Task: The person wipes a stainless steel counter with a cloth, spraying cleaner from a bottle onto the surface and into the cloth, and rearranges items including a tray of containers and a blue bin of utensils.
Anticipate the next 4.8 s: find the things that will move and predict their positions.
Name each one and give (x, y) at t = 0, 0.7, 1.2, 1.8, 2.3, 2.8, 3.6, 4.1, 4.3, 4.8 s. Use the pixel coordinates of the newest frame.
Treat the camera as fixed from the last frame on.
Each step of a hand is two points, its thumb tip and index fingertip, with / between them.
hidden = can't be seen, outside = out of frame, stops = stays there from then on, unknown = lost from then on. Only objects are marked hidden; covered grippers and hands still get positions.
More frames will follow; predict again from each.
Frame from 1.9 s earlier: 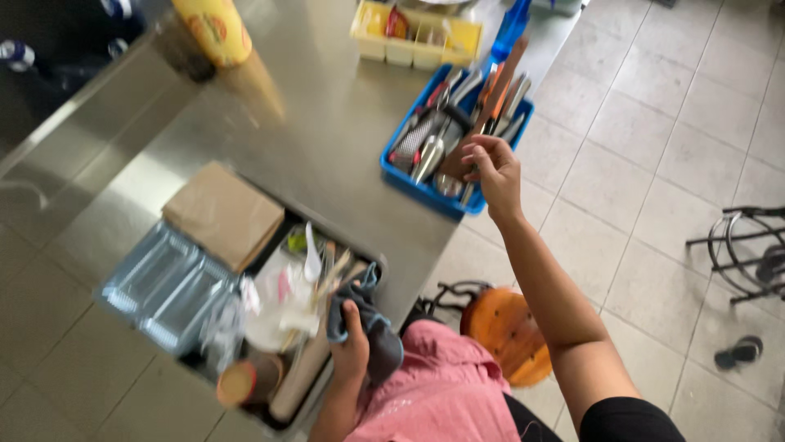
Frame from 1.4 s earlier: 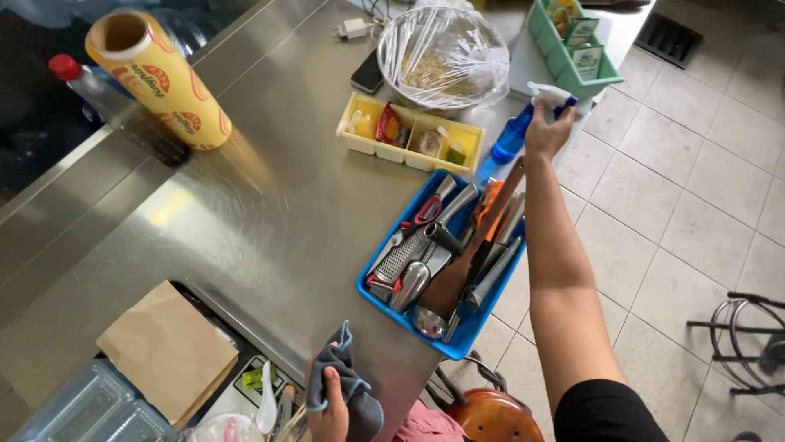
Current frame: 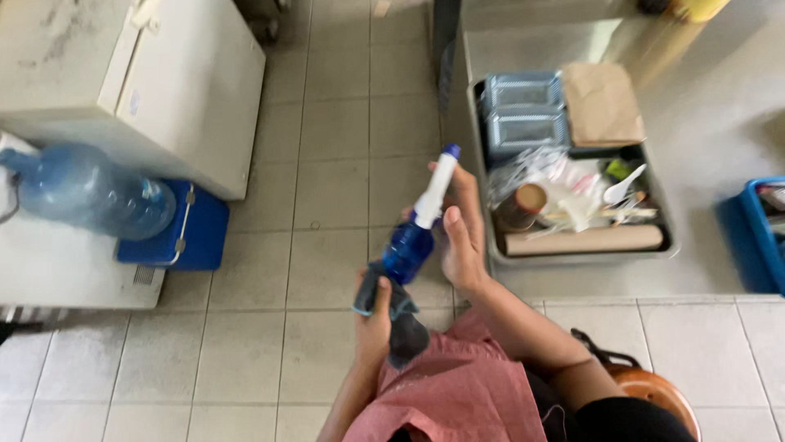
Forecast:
gray cloth with blue trim: (395, 314) (289, 260) (310, 132) (398, 25) (434, 51) (475, 128) (477, 105) (473, 125) (469, 106) (507, 18)
blue spray bottle: (415, 236) (279, 170) (390, 101) (436, 113) (420, 145) (432, 214) (413, 236) (436, 249) (419, 208) (445, 128)
metal tray of containers and supplies: (570, 169) (570, 169) (570, 169) (570, 169) (570, 169) (566, 193) (560, 196) (579, 224) (584, 247) (584, 247)
left hand: (384, 278)/(386, 270) (275, 237)/(278, 234) (316, 120)/(322, 119) (417, 31)/(428, 33) (450, 68)/(469, 61) (494, 139)/(510, 133) (501, 119)/(526, 99) (486, 145)/(515, 119) (476, 124)/(506, 113) (515, 35)/(519, 23)
right hand: (455, 212)/(446, 165) (256, 171)/(263, 141) (415, 63)/(409, 71) (489, 101)/(479, 105) (463, 127)/(463, 135) (481, 201)/(499, 225) (461, 206)/(479, 224) (490, 224)/(489, 242) (477, 174)/(471, 185) (502, 66)/(486, 81)

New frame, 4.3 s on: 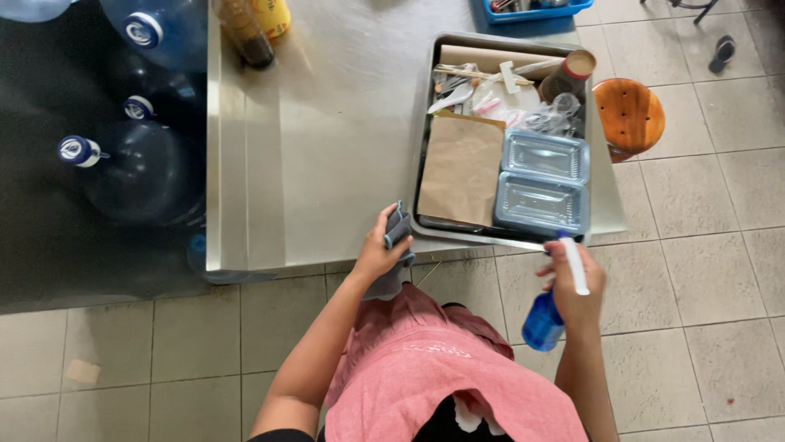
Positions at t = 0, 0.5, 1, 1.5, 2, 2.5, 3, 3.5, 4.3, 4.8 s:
gray cloth with blue trim: (395, 248) (294, 197) (282, 117) (315, 75) (330, 40) (330, 40) (330, 40) (280, 58) (317, 28) (256, 32)
blue spray bottle: (549, 307) (450, 281) (419, 211) (429, 80) (445, 78) (434, 76) (417, 68) stops
yellow plastic wrap roll: (270, 16) (270, 16) (270, 16) (270, 16) outside outside outside outside stops
clear bottle with red cap: (244, 32) (244, 32) (244, 32) (244, 32) outside outside outside stops
left hand: (410, 239)/(394, 204) (305, 188)/(285, 182) (288, 127)/(284, 116) (299, 70)/(305, 57) (309, 6)/outside outside (329, 6)/outside outside outside outside
right hand: (562, 242)/(555, 249) (419, 209)/(417, 229) (379, 139)/(379, 141) outside outside outside (392, 47)/(424, 2) (275, 73)/(284, 39) (318, 26)/(327, 5) (236, 53)/(236, 21)

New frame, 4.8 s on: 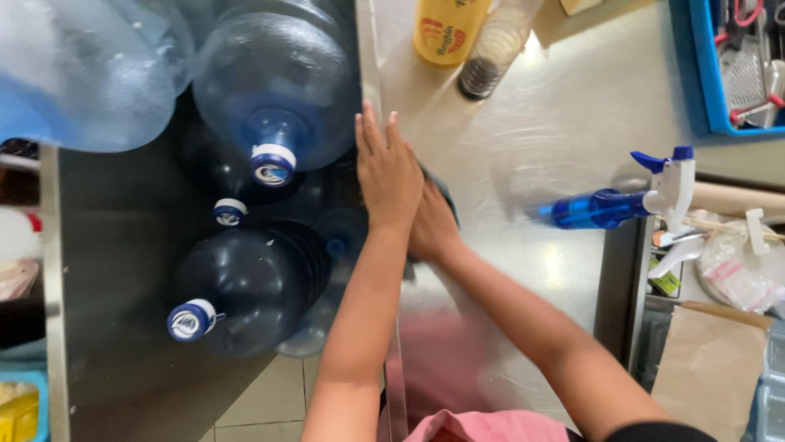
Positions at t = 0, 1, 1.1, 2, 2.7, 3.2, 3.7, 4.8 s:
gray cloth with blue trim: (435, 215) (563, 321) (542, 322) (592, 158) (573, 237) (591, 253) (554, 402) (472, 360)
blue spray bottle: (608, 206) (641, 197) (611, 187) (511, 133) (531, 134) (518, 140) (552, 215) (552, 215)
left hand: (406, 146)/(391, 115) (658, 225)/(649, 193) (633, 207)/(620, 177) (518, 152)/(511, 122) (549, 137)/(525, 116) (526, 148)/(492, 90) (469, 208)/(456, 174) (442, 414)/(417, 384)
right hand: (389, 216)/(390, 174) (516, 312)/(535, 282) (518, 306)/(537, 274) (584, 145)/(616, 127) (552, 231)/(582, 204) (579, 242)/(617, 225) (531, 377)/(570, 353) (435, 361)/(440, 327)

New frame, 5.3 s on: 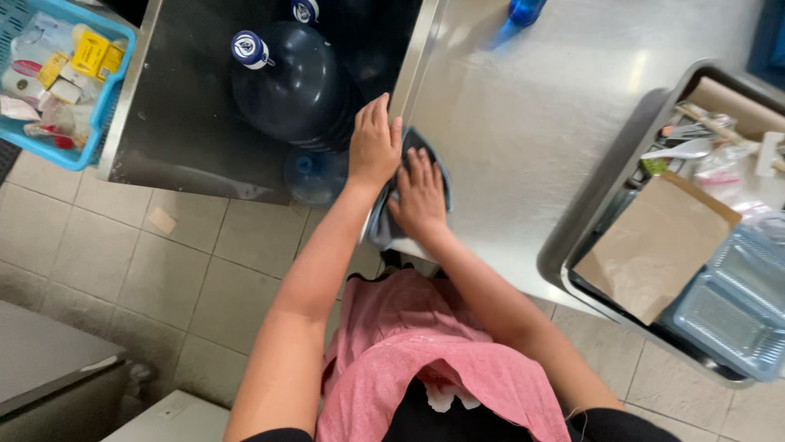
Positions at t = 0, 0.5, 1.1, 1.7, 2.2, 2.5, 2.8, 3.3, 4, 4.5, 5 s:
gray cloth with blue trim: (412, 187) (392, 217) (457, 205) (456, 136) (399, 150) (414, 58) outside (409, 158) (548, 125) (433, 184) (449, 207)
left hand: (398, 118)/(384, 94) (383, 124)/(364, 91) (359, 120)/(335, 89) (367, 105)/(349, 75) (380, 102)/(382, 84) (381, 111)/(381, 89) (383, 111)/(384, 91) (382, 92)/(384, 77) (390, 102)/(373, 63) (380, 102)/(365, 59) (365, 174)/(373, 138)
right hand: (391, 198)/(402, 161) (374, 222)/(375, 188) (447, 200)/(464, 175) (450, 131)/(460, 106) (393, 154)/(403, 136) (407, 65)/(413, 51) outside (400, 151)/(413, 132) (544, 123)/(573, 109) (416, 197)/(418, 176) (423, 216)/(439, 195)

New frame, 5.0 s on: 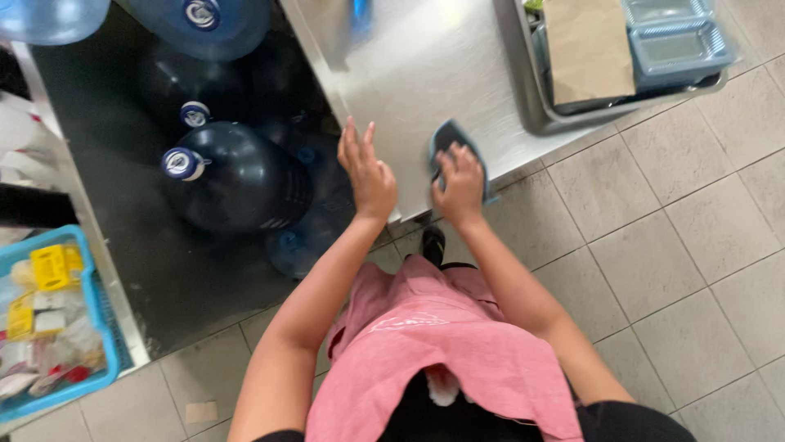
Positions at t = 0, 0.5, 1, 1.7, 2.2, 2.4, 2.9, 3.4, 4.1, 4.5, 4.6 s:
gray cloth with blue trim: (456, 160) (372, 164) (313, 50) outside outside (287, 0) (373, 104) (426, 137) (545, 135) (603, 194) (610, 192)
metal tray of containers and supplies: (619, 52) (619, 52) (619, 52) (619, 52) (619, 52) (619, 52) (619, 52) (619, 52) (619, 52) (592, 17) (599, 19)
left hand: (377, 164)/(372, 125) (334, 193)/(312, 169) (314, 78)/(314, 49) outside (306, 3)/outside (290, 26)/(276, 8) (353, 120)/(332, 77) (345, 139)/(354, 103) (474, 125)/(483, 104) (518, 85)/(513, 78) (529, 81)/(516, 78)
right hand: (437, 182)/(442, 155) (369, 176)/(372, 150) (306, 86)/(299, 46) outside (293, 9)/outside (290, 25)/outside (357, 113)/(354, 79) (422, 151)/(426, 125) (542, 147)/(548, 129) (620, 160)/(618, 156) (628, 158)/(625, 156)

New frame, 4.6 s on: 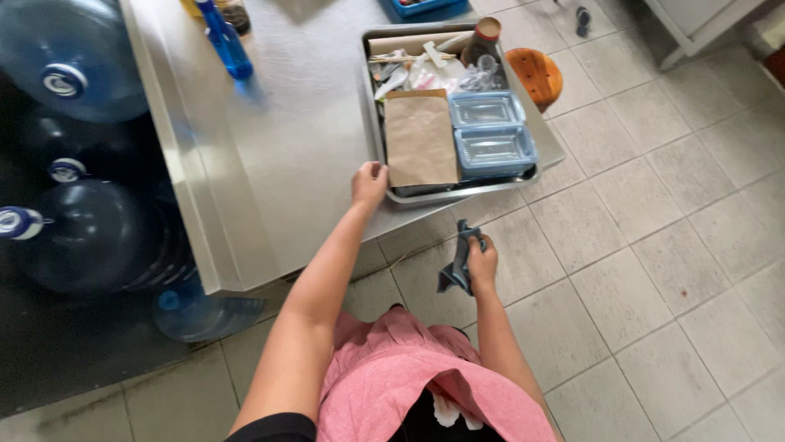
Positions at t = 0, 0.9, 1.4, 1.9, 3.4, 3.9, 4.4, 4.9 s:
gray cloth with blue trim: (461, 260) (483, 254) (449, 252) (446, 254) (467, 132) (467, 117) (508, 123) (544, 126)
blue spray bottle: (226, 44) (226, 44) (226, 44) (226, 44) (226, 44) (281, 62) (390, 72) (416, 181)
metal tray of containers and supplies: (449, 113) (416, 150) (367, 150) (362, 148) (384, 158) stops
left hand: (388, 161)/(380, 157) (359, 240)/(350, 232) (334, 275)/(332, 261) (331, 263)/(306, 228) (325, 87)/(300, 70) (305, 25)/(270, 1) (468, 11)/outside (493, 133)/(464, 143)
right hand: (471, 231)/(474, 228) (497, 218)/(508, 209) (455, 214)/(468, 204) (448, 214)/(461, 204) (455, 127)/(457, 109) (458, 118)/(460, 103) (501, 123)/(506, 108) (540, 118)/(547, 107)

